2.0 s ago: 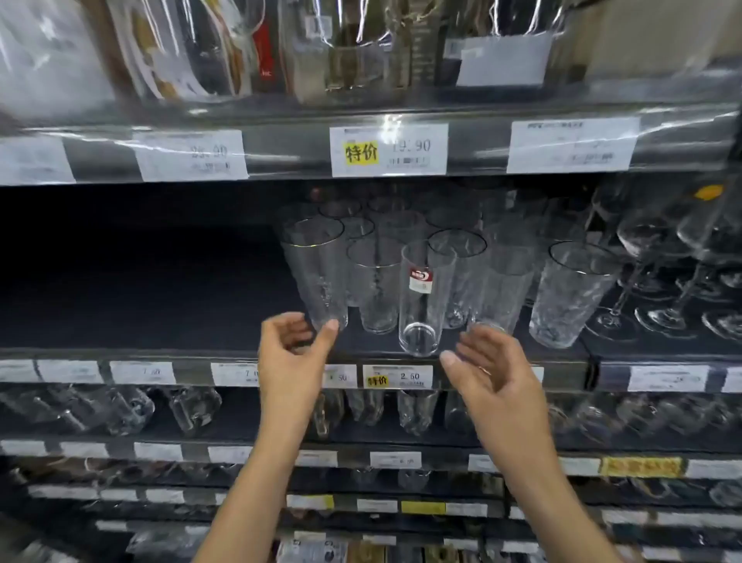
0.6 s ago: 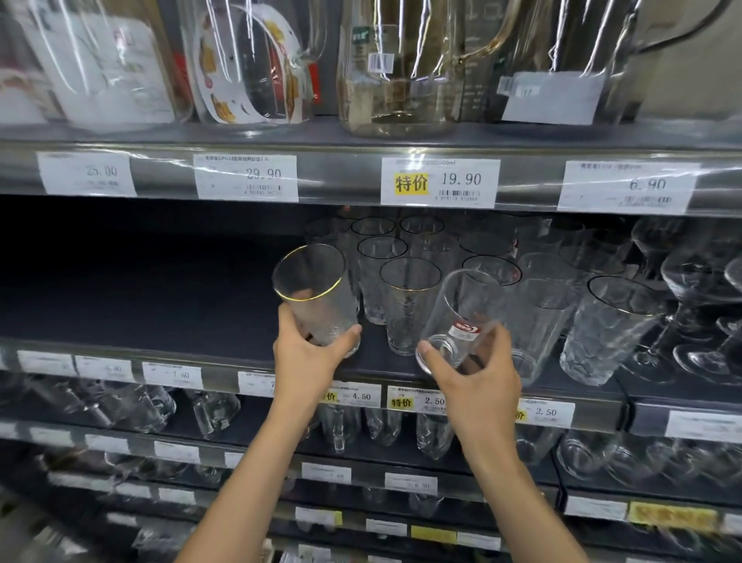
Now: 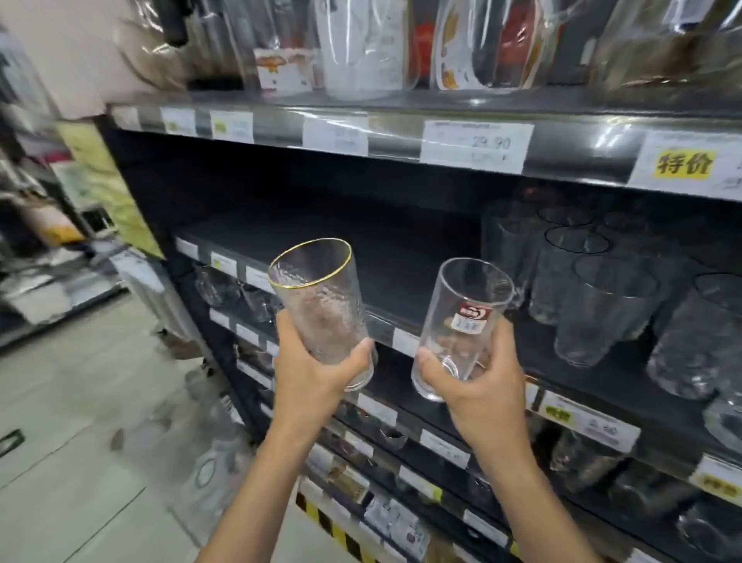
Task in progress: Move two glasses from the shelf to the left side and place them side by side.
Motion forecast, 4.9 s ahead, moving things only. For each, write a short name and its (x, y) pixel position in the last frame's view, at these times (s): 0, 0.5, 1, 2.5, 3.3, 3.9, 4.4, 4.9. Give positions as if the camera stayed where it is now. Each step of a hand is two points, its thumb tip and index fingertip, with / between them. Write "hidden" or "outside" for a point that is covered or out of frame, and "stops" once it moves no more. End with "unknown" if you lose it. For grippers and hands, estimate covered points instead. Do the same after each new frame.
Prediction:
tall textured gold-rimmed glass: (326, 312) (167, 282) (183, 216) (246, 169) (274, 161) (279, 159) stops
clear glass with red label: (460, 330) (256, 284) (234, 216) (266, 185) (291, 169) (295, 166) (301, 166) (303, 165)
left hand: (372, 342)/(329, 306) (210, 304)/(173, 281) (207, 229)/(189, 215) (255, 187)/(252, 182) (283, 181)/(275, 171) (289, 185)/(280, 172) stops
right hand: (419, 359)/(455, 315) (232, 309)/(263, 268) (220, 230)/(247, 202) (253, 202)/(278, 186) (282, 192)/(302, 186) (287, 190)/(305, 190) (295, 187)/(312, 195) (296, 188)/(314, 192)

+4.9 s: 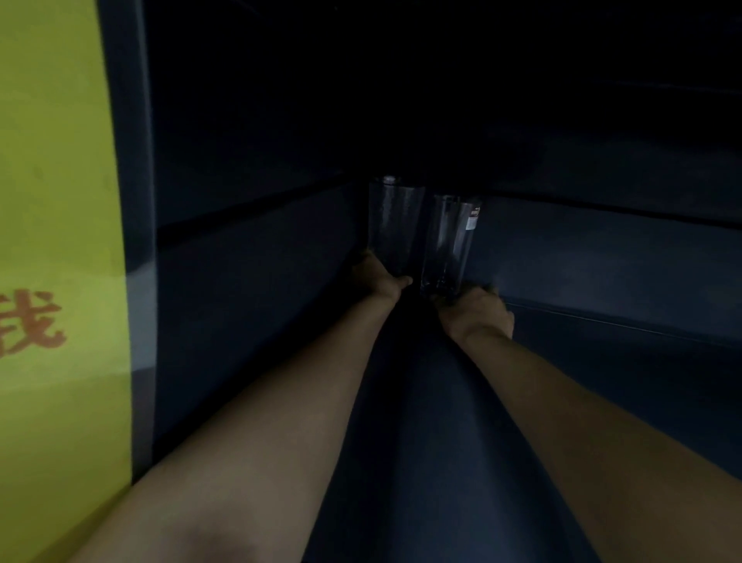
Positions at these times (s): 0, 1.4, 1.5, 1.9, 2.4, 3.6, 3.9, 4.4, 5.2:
left hand: (411, 279)/(373, 255) (442, 330)/(421, 319) (477, 365)/(437, 330) outside unknown
right hand: (434, 291)/(457, 298) (502, 342)/(507, 333) (547, 370)/(551, 358) outside unknown

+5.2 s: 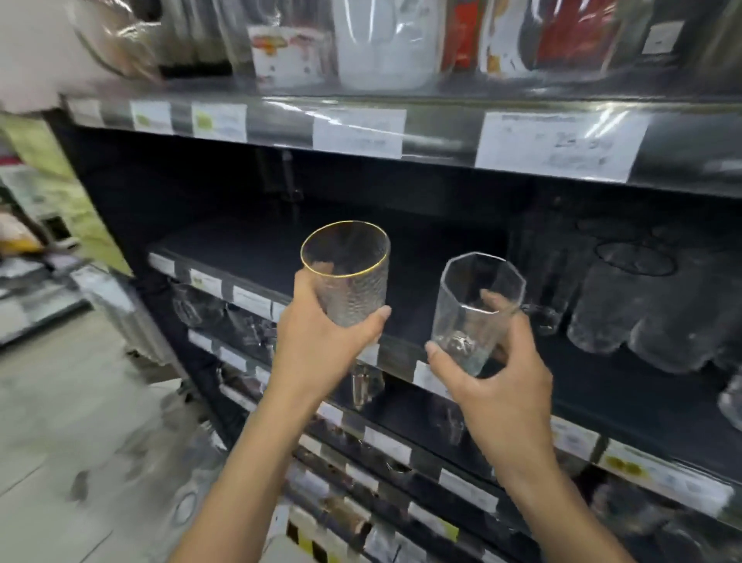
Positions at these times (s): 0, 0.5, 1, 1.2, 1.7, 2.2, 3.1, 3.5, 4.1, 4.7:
short textured gold-rimmed glass: (349, 279) (246, 236) (256, 217) (267, 211) (280, 190) (291, 184) (306, 179) (310, 177) stops
clear octagonal glass: (473, 313) (302, 251) (292, 229) (296, 219) (310, 203) (312, 193) (330, 183) (331, 182) (337, 181) (338, 181)
left hand: (391, 309)/(338, 266) (264, 253)/(243, 230) (265, 234)/(257, 211) (273, 226)/(271, 205) (285, 203)/(282, 191) (295, 206)/(288, 191) (307, 200)/(304, 192) (311, 198)/(309, 191) (316, 198)/(314, 191) (316, 199)/(314, 193)
right hand: (426, 351)/(470, 295) (276, 271)/(308, 239) (276, 243)/(299, 221) (281, 231)/(302, 213) (293, 217)/(322, 209) (296, 210)/(321, 209) (321, 202)/(340, 203) (323, 199)/(341, 201) (330, 198)/(349, 198) (333, 201)/(351, 200)

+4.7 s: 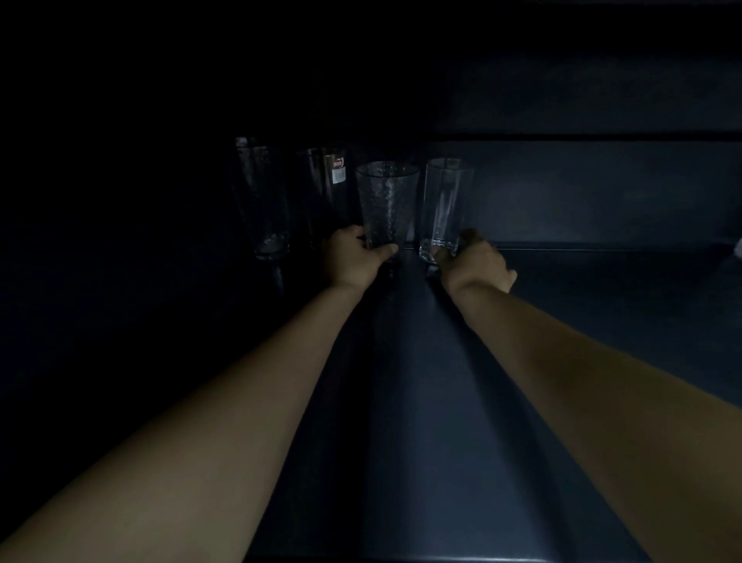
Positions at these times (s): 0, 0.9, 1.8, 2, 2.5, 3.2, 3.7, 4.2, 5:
left hand: (393, 249)/(378, 238) (393, 248)/(377, 239) (391, 249)/(370, 246) (388, 246)/(379, 264) (645, 396)/(639, 394) unknown
right hand: (439, 246)/(461, 238) (441, 243)/(462, 246) (456, 245)/(464, 253) (473, 256)/(469, 264) outside unknown

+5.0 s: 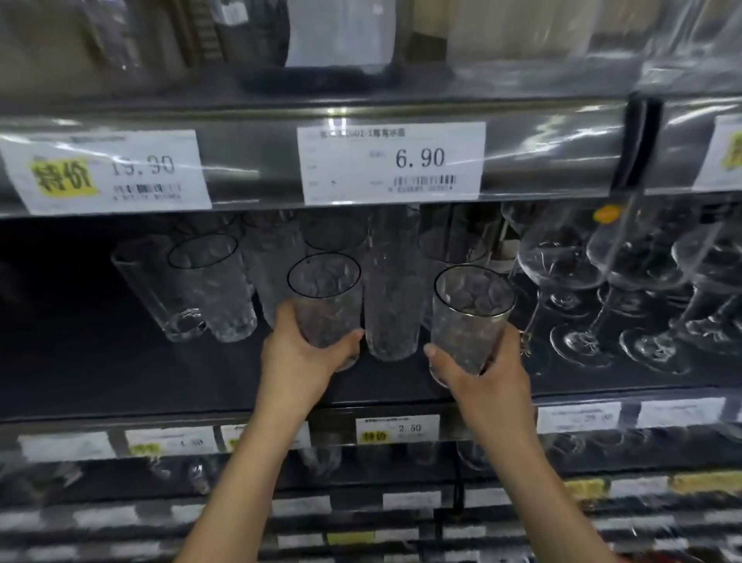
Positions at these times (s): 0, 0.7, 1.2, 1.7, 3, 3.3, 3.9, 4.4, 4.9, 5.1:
dimpled gold-rimmed glass: (328, 309) (45, 457) outside outside outside outside outside outside (23, 221) (33, 215)
dimpled gold-rimmed glass: (467, 324) (291, 386) outside outside outside outside outside (15, 250) (65, 219) (74, 215)
left hand: (363, 331)/(322, 306) (137, 469)/(47, 449) outside outside outside outside outside outside (30, 246)/(33, 230) (40, 239)/(38, 224)
right hand: (427, 348)/(473, 314) (232, 465)/(282, 359) outside outside outside outside outside outside/(40, 248) (47, 242)/(83, 228) (56, 236)/(88, 221)

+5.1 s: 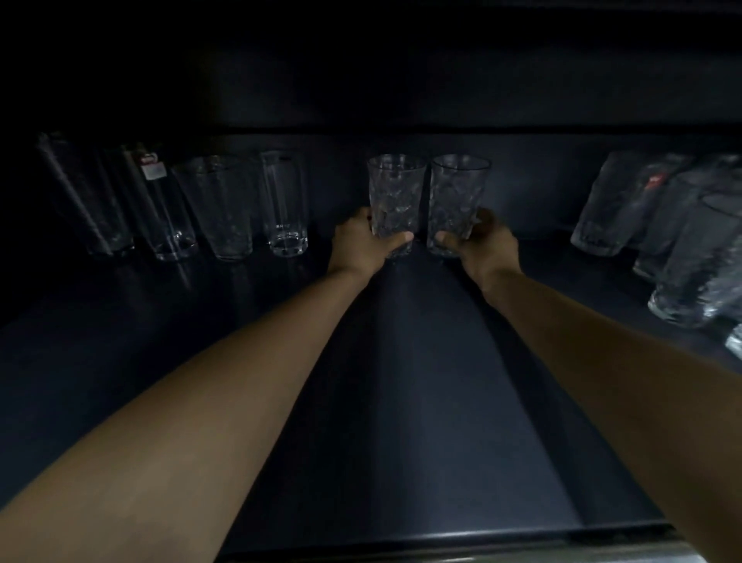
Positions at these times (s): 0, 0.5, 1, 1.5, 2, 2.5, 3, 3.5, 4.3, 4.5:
short textured gold-rimmed glass: (220, 208) (220, 208) (220, 208) (220, 208) (220, 208) (222, 202) (264, 204) (276, 200) (280, 201) (282, 202)
clear octagonal glass: (284, 203) (284, 203) (284, 203) (284, 203) (284, 203) (284, 202) (322, 204) (345, 203) stops
left hand: (411, 234)/(382, 217) (410, 232)/(383, 219) (411, 233)/(384, 217) (365, 228)/(354, 236) (247, 233)/(193, 225) (244, 221)/(209, 210) (283, 222)/(256, 216) (297, 220)/(269, 217) (300, 222)/(274, 218) (300, 222)/(275, 216)
right hand: (438, 231)/(459, 214) (442, 230)/(464, 219) (442, 230)/(462, 221) (439, 235)/(443, 249) (280, 235)/(313, 230) (263, 225)/(301, 212) (306, 233)/(336, 235) (335, 232)/(357, 229) (337, 231)/(361, 225) (339, 233)/(362, 224)

